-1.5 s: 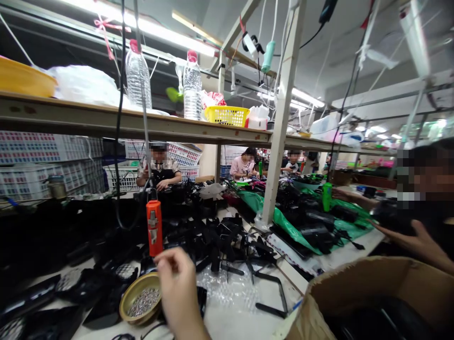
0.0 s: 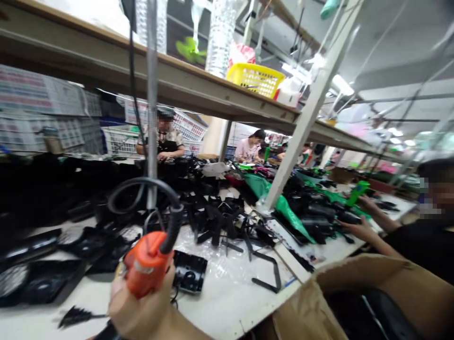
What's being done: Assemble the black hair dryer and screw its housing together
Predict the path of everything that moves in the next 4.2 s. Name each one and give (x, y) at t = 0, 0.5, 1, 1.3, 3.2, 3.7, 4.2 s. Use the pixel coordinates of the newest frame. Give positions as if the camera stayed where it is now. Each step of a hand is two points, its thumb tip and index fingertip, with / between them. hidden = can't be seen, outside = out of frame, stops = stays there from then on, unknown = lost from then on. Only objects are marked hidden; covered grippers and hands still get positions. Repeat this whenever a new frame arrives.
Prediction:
orange electric screwdriver: (147, 268) (162, 254) (180, 236) (153, 255) (247, 253) hidden hidden

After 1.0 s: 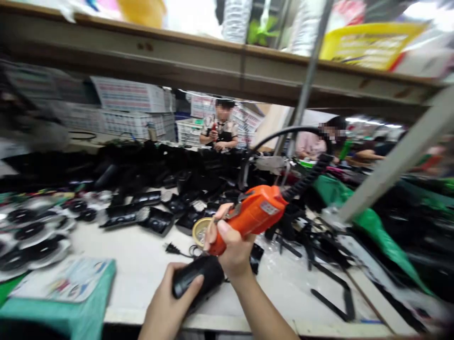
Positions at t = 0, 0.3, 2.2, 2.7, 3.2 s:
orange electric screwdriver: (248, 217) (225, 225) (319, 254) hidden hidden
right hand: (217, 220)/(216, 216) (196, 233)/(195, 230) (291, 240)/(284, 237) unknown

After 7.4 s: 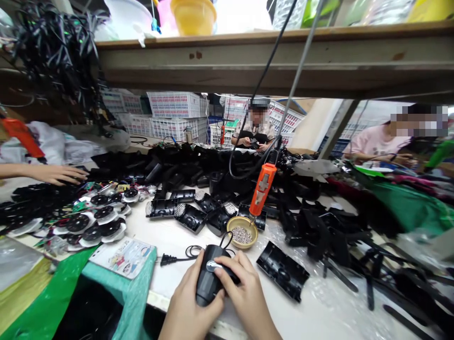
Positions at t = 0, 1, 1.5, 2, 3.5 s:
black hair dryer with cord: (211, 275) (200, 273) (198, 279) (201, 279) (199, 272)
left hand: (212, 285)/(202, 250) (202, 282)/(191, 251) (200, 289)/(190, 257) (202, 288)/(194, 256) (201, 287)/(192, 253)
right hand: (218, 267)/(212, 261) (219, 278)/(212, 260) (220, 279)/(211, 262) (222, 276)/(213, 262) (219, 279)/(211, 258)

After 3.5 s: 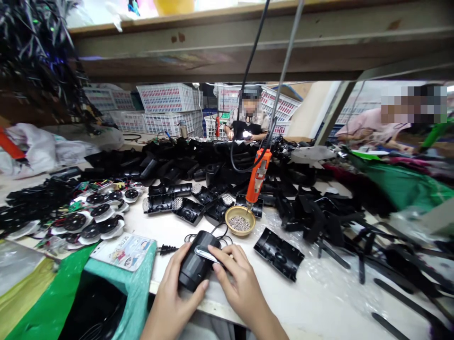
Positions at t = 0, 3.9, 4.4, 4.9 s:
orange electric screwdriver: (258, 176) (311, 250) (318, 248) (301, 211)
right hand: (217, 266)/(208, 246) (276, 253)/(262, 234) (281, 253)/(272, 240) (261, 218)/(252, 210)

